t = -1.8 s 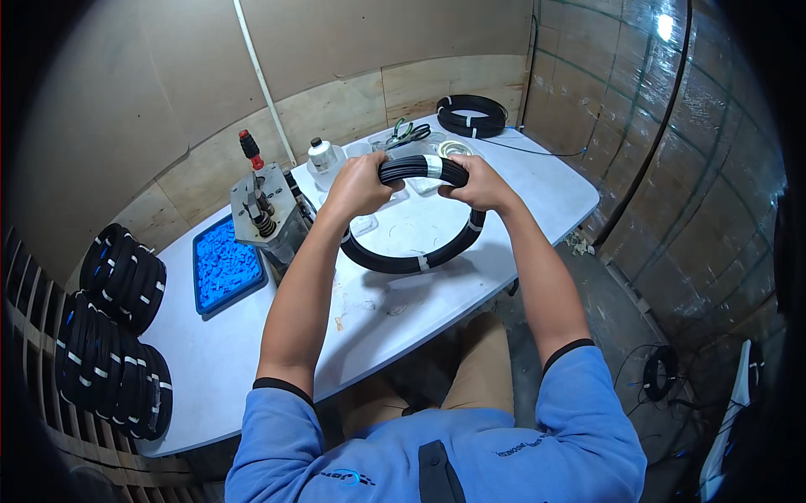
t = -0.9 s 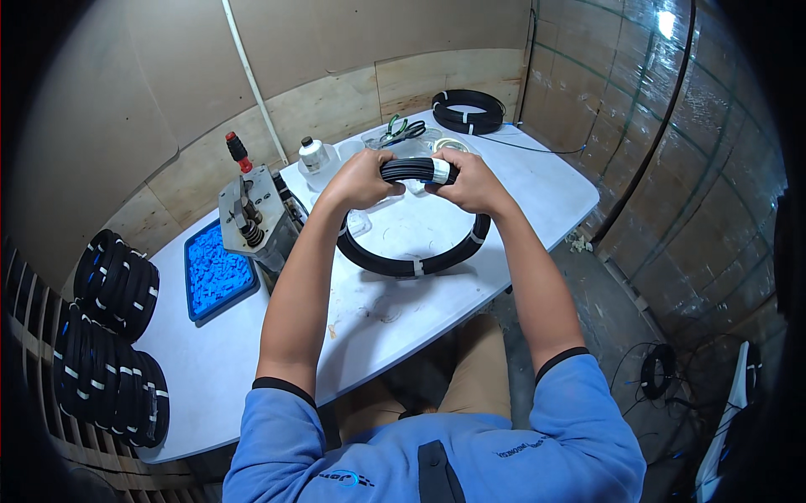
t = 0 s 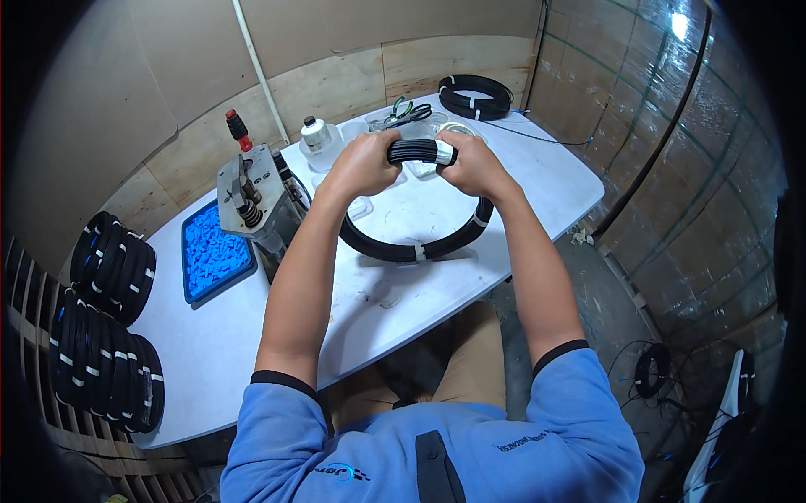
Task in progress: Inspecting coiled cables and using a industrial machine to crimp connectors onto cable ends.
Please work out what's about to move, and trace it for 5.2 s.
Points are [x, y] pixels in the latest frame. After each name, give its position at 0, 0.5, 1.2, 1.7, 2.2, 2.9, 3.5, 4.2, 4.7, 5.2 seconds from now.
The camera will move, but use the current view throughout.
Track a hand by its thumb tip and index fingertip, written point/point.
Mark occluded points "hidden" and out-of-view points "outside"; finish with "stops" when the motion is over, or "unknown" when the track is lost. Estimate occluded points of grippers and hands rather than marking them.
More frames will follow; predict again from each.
left hand: [395, 165]/[394, 153] [384, 163]/[383, 151] [385, 162]/[384, 151] [388, 161]/[387, 151] [385, 162]/[383, 151] [387, 162]/[384, 151] [386, 164]/[384, 153] [385, 163]/[381, 152] [387, 163]/[381, 152] [378, 165]/[370, 152]

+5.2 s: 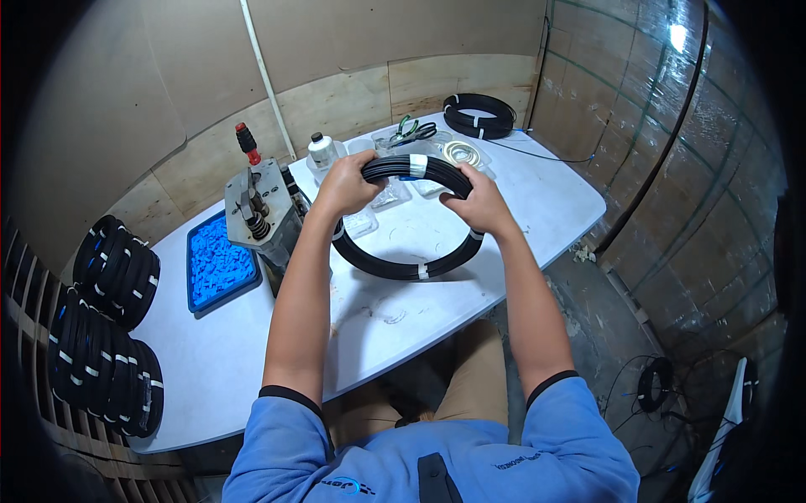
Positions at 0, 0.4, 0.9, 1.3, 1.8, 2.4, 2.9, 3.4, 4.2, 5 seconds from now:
black cable coil with white tape bands: [408, 218] [416, 217] [409, 209] [412, 209] [413, 214] [404, 187] [414, 198] [414, 208] [417, 213] [419, 216]
left hand: [385, 183]/[378, 171] [375, 202]/[332, 174] [348, 207]/[342, 224] [353, 203]/[349, 212] [353, 209]/[352, 213] [334, 199]/[333, 217] [342, 165]/[339, 151] [360, 172]/[353, 166] [371, 188]/[362, 180] [372, 183]/[359, 172]
right hand: [443, 197]/[448, 179] [466, 210]/[468, 196] [465, 200]/[470, 177] [471, 198]/[472, 189] [471, 186]/[477, 191] [466, 218]/[471, 200] [486, 203]/[485, 187] [481, 204]/[479, 187] [481, 208]/[481, 190] [481, 212]/[481, 194]

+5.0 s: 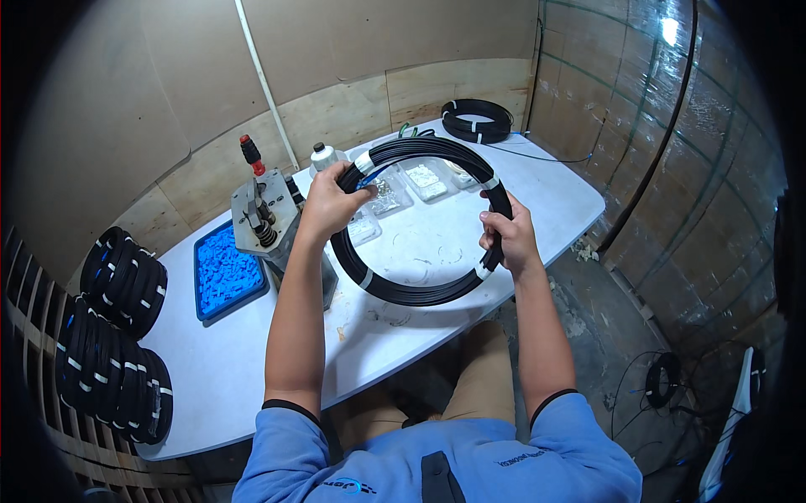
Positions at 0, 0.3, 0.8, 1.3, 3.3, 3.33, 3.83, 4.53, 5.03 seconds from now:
black cable coil with white tape bands: [421, 221] [424, 222] [426, 200] [417, 182] [419, 199] [420, 199] [439, 213] [414, 198] [414, 197]
left hand: [374, 191]/[362, 181] [383, 200]/[364, 181] [362, 202]/[356, 204] [353, 200]/[351, 209] [356, 206]/[347, 205] [357, 206]/[347, 206] [378, 195]/[371, 190] [351, 201]/[341, 197] [344, 200]/[337, 198]
right hand: [481, 215]/[480, 198] [486, 213]/[482, 195] [511, 168]/[493, 159] [482, 201]/[489, 190] [489, 192]/[486, 185] [490, 192]/[486, 184] [496, 168]/[485, 157] [497, 179]/[485, 178] [487, 200]/[486, 188]

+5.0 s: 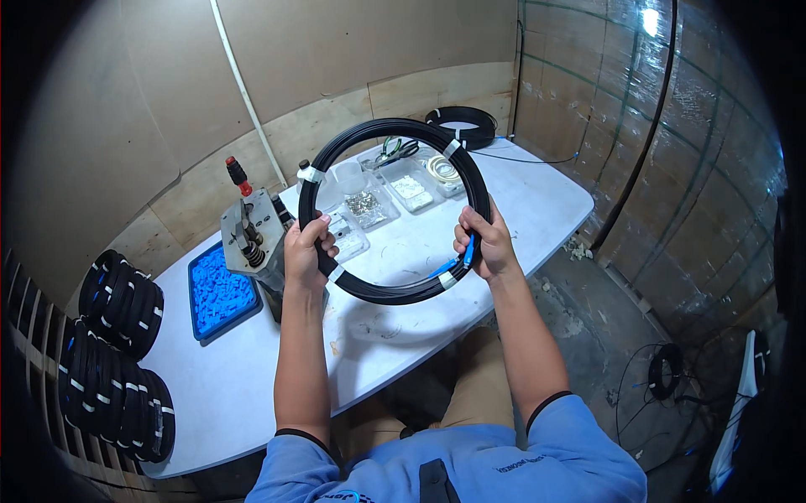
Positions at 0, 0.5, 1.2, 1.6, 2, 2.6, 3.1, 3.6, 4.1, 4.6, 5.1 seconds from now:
black cable coil with white tape bands: [394, 211] [396, 218] [396, 212] [392, 218] [414, 232] [396, 211] [406, 208] [410, 201] [431, 237] [451, 262] [407, 225]
left hand: [326, 219]/[319, 217] [328, 224]/[320, 223] [323, 219]/[319, 225] [323, 219]/[320, 226] [330, 211]/[349, 214] [328, 214]/[326, 207] [339, 214]/[336, 208] [337, 207]/[336, 199] [354, 217]/[363, 200] [401, 244]/[394, 232] [345, 221]/[344, 214]
right hand: [466, 210]/[465, 197] [463, 211]/[467, 203] [483, 210]/[477, 208] [470, 213]/[463, 211] [488, 187]/[472, 186] [496, 210]/[481, 194] [493, 205]/[489, 197] [489, 194]/[487, 196] [495, 202]/[485, 174] [476, 202]/[459, 178] [499, 214]/[478, 214]

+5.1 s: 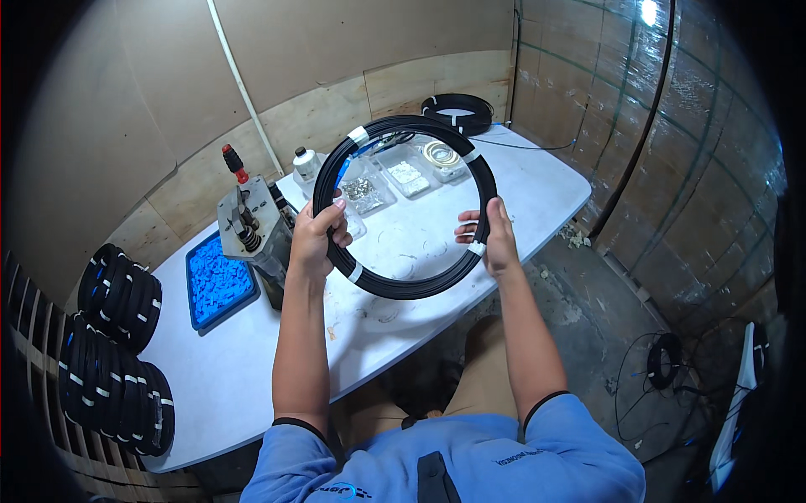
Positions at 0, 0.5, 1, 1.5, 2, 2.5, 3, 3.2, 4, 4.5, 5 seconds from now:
black cable coil with white tape bands: [405, 206] [409, 219] [417, 220] [436, 231] [407, 195] [407, 224] [402, 234] [405, 195] [420, 213] [417, 230] [419, 233]
left hand: [344, 201]/[343, 195] [347, 216]/[345, 208] [355, 213]/[354, 208] [380, 218]/[372, 198] [336, 208]/[332, 193] [316, 208]/[324, 182] [297, 202]/[322, 189] [288, 198]/[327, 195] [323, 209]/[356, 215] [344, 192]/[355, 185] [356, 198]/[361, 193]
right hand: [498, 196]/[477, 196] [483, 195]/[487, 207] [484, 193]/[490, 199] [460, 176]/[457, 146] [490, 183]/[481, 186] [498, 182]/[493, 171] [485, 248]/[486, 179] [485, 209]/[488, 192] [507, 196]/[490, 205] [486, 219]/[484, 207] [489, 217]/[485, 206]

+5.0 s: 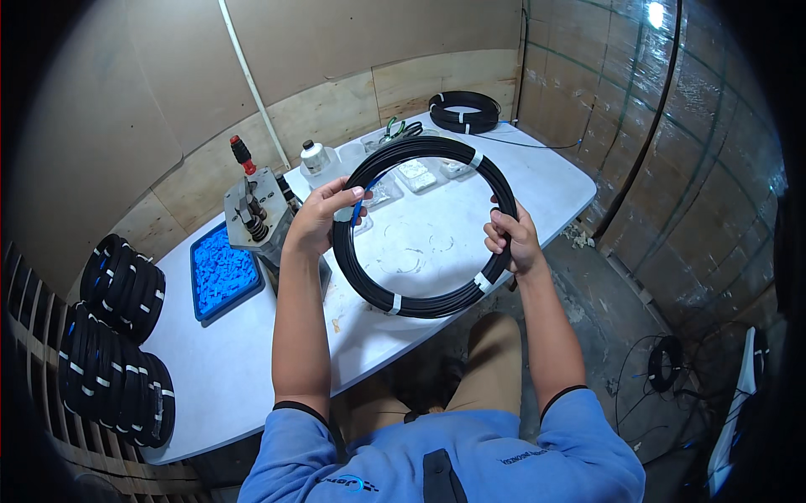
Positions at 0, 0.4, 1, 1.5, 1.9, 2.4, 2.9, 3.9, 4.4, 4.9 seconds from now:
black cable coil with white tape bands: [424, 226] [425, 229] [426, 229] [426, 227] [429, 227] [426, 230] [430, 229] [412, 200] stops
left hand: [361, 190]/[366, 185] [363, 202]/[369, 193] [368, 190]/[369, 199] [375, 198]/[372, 192] [374, 203]/[372, 187] [384, 212]/[373, 206] [386, 213]/[376, 208] [347, 207]/[339, 204] [351, 202]/[343, 204] [350, 207]/[344, 210]
right hand: [493, 212]/[490, 200] [493, 214]/[490, 202] [493, 214]/[490, 202] [492, 213]/[491, 201] [495, 213]/[493, 201] [492, 201]/[486, 190] [490, 192]/[483, 182] [489, 190]/[485, 198] [488, 181]/[482, 177] [477, 185]/[475, 175]

